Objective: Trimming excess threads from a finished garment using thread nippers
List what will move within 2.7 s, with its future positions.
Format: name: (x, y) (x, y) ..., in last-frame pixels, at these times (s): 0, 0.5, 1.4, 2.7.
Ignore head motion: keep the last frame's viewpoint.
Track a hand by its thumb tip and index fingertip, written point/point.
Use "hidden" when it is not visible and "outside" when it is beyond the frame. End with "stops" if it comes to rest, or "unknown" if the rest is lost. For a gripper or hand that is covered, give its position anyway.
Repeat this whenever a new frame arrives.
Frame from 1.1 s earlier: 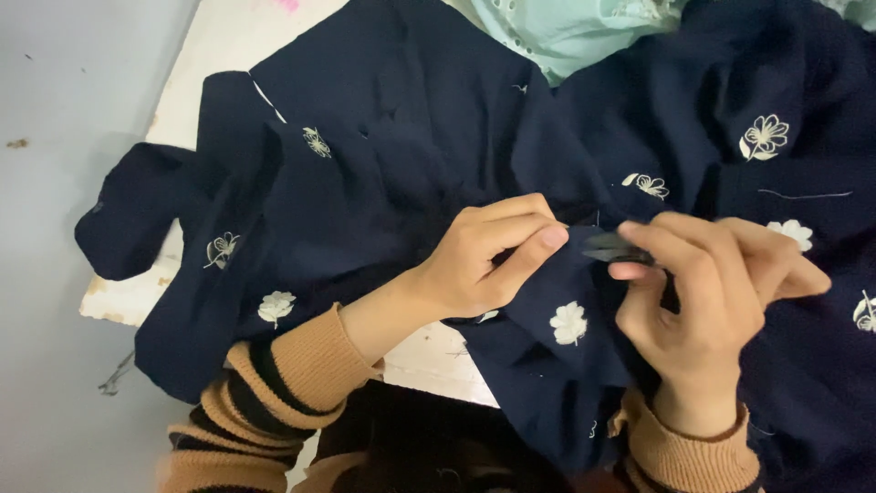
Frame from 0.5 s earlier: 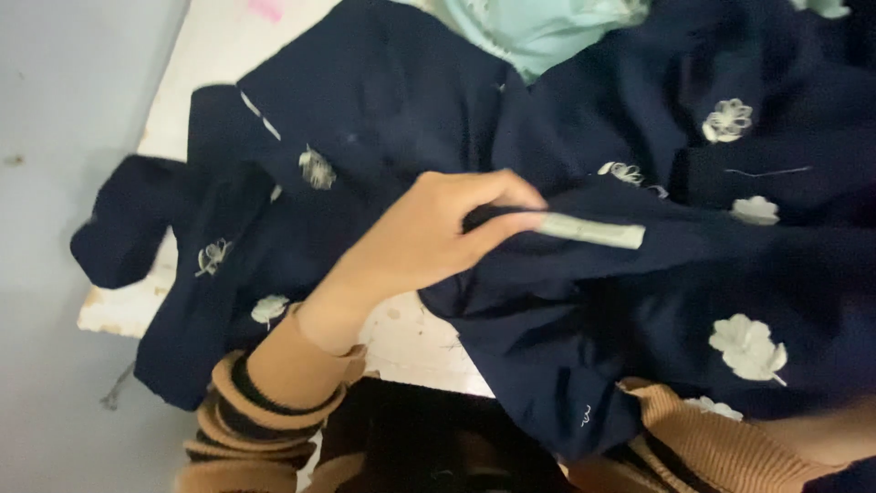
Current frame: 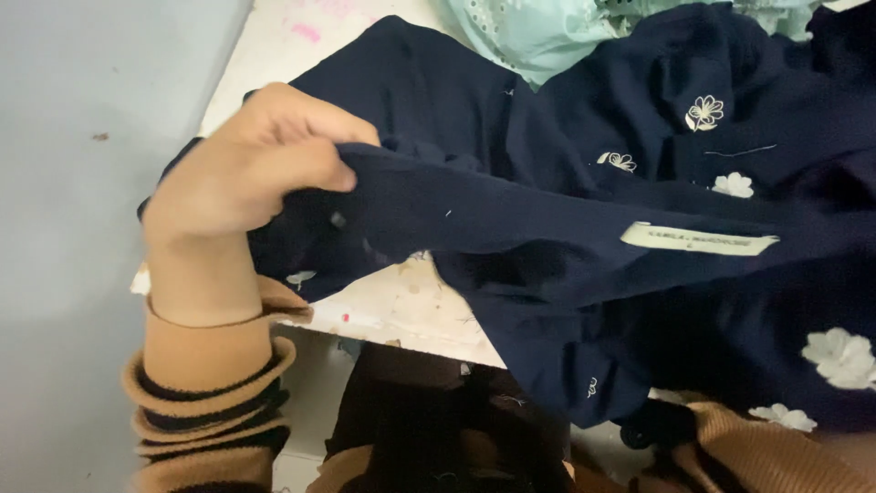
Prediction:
navy floral embroidered garment: (575, 240) (565, 253) (552, 270) (555, 270)
black thread nippers: hidden hidden (634, 429) (636, 397)
left hand: (358, 177)/(397, 203) (330, 244)/(341, 234) (561, 404)/(555, 412) (585, 404)/(586, 386)

